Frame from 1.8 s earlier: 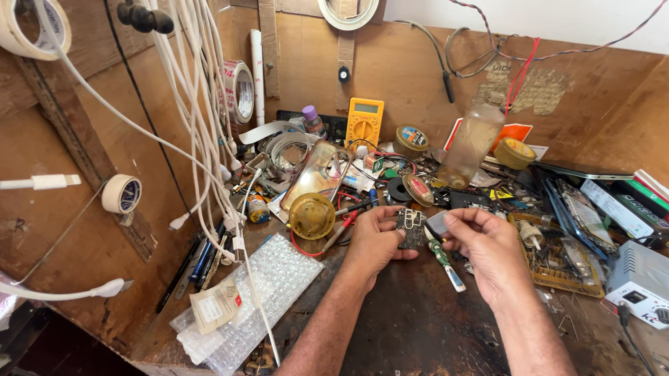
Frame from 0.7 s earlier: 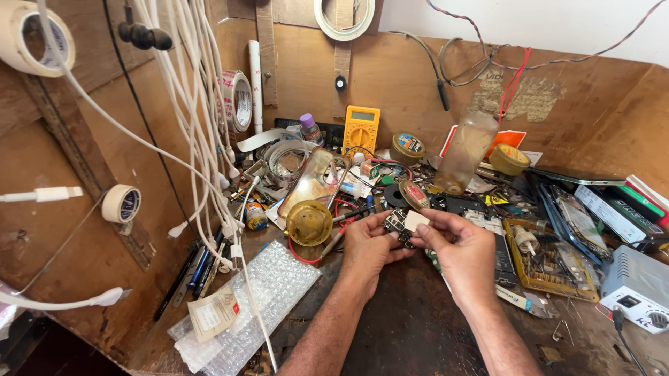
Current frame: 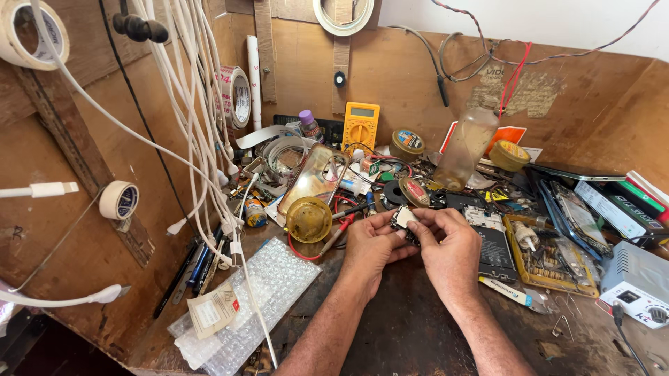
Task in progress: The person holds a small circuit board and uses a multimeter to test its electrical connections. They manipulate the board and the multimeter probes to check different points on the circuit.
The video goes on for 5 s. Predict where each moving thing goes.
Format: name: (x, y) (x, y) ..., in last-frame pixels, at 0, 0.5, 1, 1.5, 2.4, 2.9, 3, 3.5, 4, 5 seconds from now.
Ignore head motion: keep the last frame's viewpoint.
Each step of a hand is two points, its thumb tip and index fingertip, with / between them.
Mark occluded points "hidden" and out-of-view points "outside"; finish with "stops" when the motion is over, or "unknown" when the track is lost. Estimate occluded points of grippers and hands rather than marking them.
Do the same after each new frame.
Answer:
small black circuit board: (406, 226) (406, 225) (408, 226) (406, 224) (401, 220) (380, 210) (376, 207) (375, 202) (394, 223) (410, 227)
notched silver metal shield plate: (406, 217) (422, 213) (428, 213) (425, 211) (416, 207) (478, 190) (480, 189) (517, 193) (463, 207) (406, 219)
left hand: (403, 232)/(407, 213) (402, 231)/(405, 214) (402, 231)/(405, 214) (401, 228)/(402, 210) (398, 225)/(398, 210) (373, 214)/(370, 197) (368, 211)/(365, 193) (367, 210)/(364, 192) (385, 225)/(382, 210) (402, 230)/(402, 210)
right hand: (412, 224)/(415, 211) (424, 216)/(428, 212) (427, 223)/(428, 211) (425, 215)/(421, 198) (424, 211)/(424, 193) (488, 194)/(491, 189) (491, 196)/(495, 190) (521, 199)/(532, 192) (476, 206)/(477, 203) (419, 220)/(419, 219)

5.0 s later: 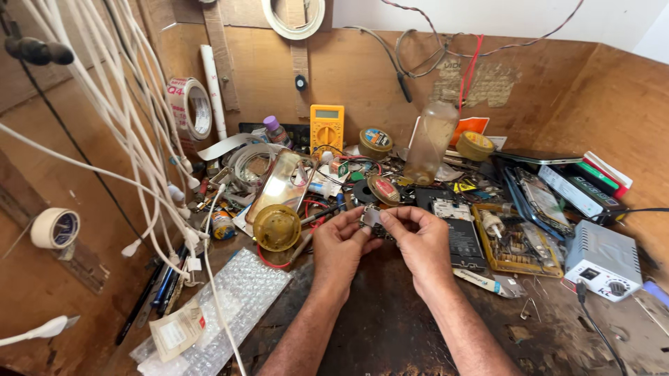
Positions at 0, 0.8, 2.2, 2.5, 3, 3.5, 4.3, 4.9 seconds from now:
small black circuit board: (375, 223) (376, 223) (349, 221) (349, 222) (352, 221) (353, 221) (360, 219) (367, 220)
notched silver metal shield plate: (372, 216) (401, 196) (376, 243) stops
silver metal shield plate: hidden hidden hidden hidden hidden hidden (389, 187) (365, 212)
left hand: (368, 227)/(367, 208) (364, 227)/(363, 208) (331, 214)/(336, 205) (333, 213)/(338, 204) (334, 214)/(339, 205) (335, 211)/(339, 203) (345, 212)/(345, 204) (357, 221)/(357, 204)
right hand: (383, 216)/(384, 215) (410, 200)/(410, 200) (408, 215)/(394, 210) (388, 215)/(395, 207) (389, 218)/(395, 212) (384, 215)/(392, 204) (396, 183)/(398, 179) (376, 207)/(377, 206)

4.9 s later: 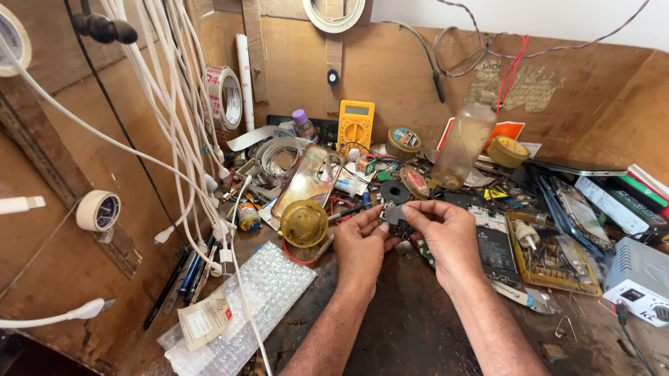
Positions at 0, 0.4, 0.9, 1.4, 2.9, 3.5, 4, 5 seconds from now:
small black circuit board: (396, 222) (396, 221) (378, 218) (376, 219) (397, 232) (398, 231) (396, 224) (397, 231)
silver metal shield plate: (394, 214) (403, 207) (416, 218) hidden (396, 222) (395, 221) (421, 205) (400, 217)
left hand: (385, 223)/(385, 206) (384, 223)/(384, 207) (361, 218)/(362, 204) (357, 214)/(360, 201) (385, 225)/(391, 210) (386, 224)/(392, 210) (382, 221)/(383, 207) (386, 226)/(386, 207)
right hand: (406, 210)/(407, 209) (417, 207)/(415, 206) (415, 206)/(410, 192) (426, 191)/(432, 192) (403, 219)/(403, 215) (403, 219)/(405, 215) (432, 204)/(425, 198) (410, 217)/(409, 205)

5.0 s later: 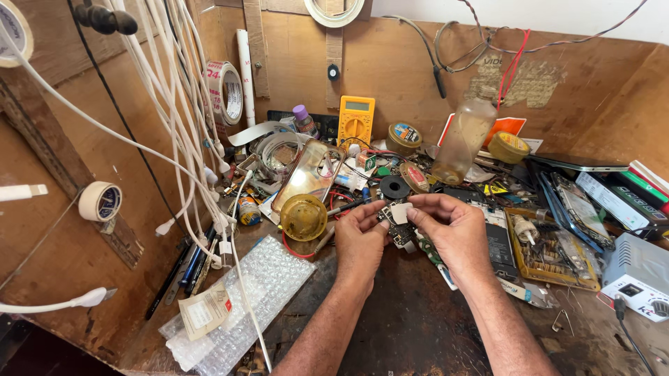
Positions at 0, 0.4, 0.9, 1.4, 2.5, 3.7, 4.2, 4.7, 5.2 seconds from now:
small black circuit board: (397, 227) (399, 227) (401, 228) (400, 224) (386, 214) (379, 208) (388, 226) (394, 230) (394, 231)
silver metal shield plate: (400, 213) (399, 216) (401, 215) (427, 201) (410, 206) (428, 203) (418, 210) (408, 216) (397, 218)
left hand: (386, 221)/(387, 203) (389, 221)/(390, 202) (389, 222)/(393, 207) (386, 220)/(386, 203) (384, 221)/(376, 195) (377, 215)/(366, 188) (385, 224)/(380, 204) (384, 230)/(384, 209) (386, 228)/(389, 206)
right hand: (410, 213)/(410, 201) (408, 215)/(408, 205) (410, 213)/(410, 205) (427, 206)/(429, 185) (419, 210)/(418, 195) (428, 211)/(429, 194) (404, 221)/(403, 211) (420, 219)/(419, 213) (408, 218)/(405, 215)

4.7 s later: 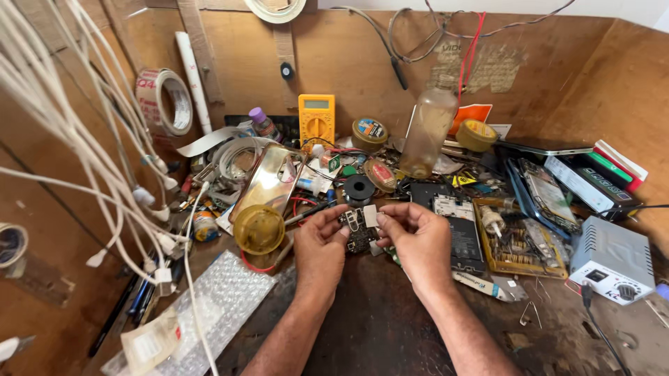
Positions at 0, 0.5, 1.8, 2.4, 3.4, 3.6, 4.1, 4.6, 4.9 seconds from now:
silver metal shield plate: (370, 215) (359, 218) (360, 219) (380, 198) (377, 203) (376, 203) (358, 221) stops
left hand: (348, 231)/(347, 209) (350, 228)/(352, 205) (356, 227)/(354, 206) (354, 224)/(351, 206) (359, 229)/(353, 205) (358, 220)/(363, 216) (340, 218)/(356, 209) stops
right hand: (382, 217)/(381, 211) (369, 217)/(367, 215) (371, 217)/(377, 210) (391, 201)/(392, 186) (387, 203)/(386, 194) (386, 205)/(386, 198) (367, 221)/(366, 215) (363, 223)/(362, 218) (361, 222)/(363, 219)

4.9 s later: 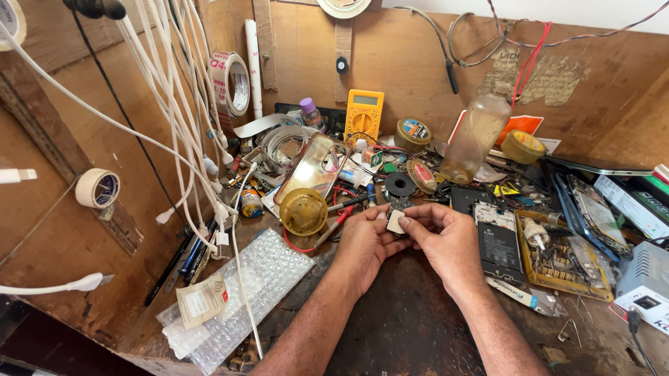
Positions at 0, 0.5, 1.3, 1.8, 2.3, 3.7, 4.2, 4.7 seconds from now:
small black circuit board: (394, 220) (394, 222) (400, 214) (398, 211) (393, 203) (394, 210) (393, 211) (391, 214)
silver metal shield plate: (396, 221) (395, 222) (428, 207) (419, 201) (404, 213) (402, 218) stops
left hand: (381, 215)/(397, 205) (384, 217)/(397, 207) (384, 210)/(397, 205) (386, 206)/(389, 202) (386, 213)/(383, 182) (389, 218)/(388, 189) stops
right hand: (402, 220)/(404, 217) (401, 222)/(404, 218) (435, 204)/(434, 193) (433, 204)/(433, 201) (419, 214)/(416, 215) (415, 216)/(414, 218) (411, 216)/(412, 220) (409, 217)/(414, 219)

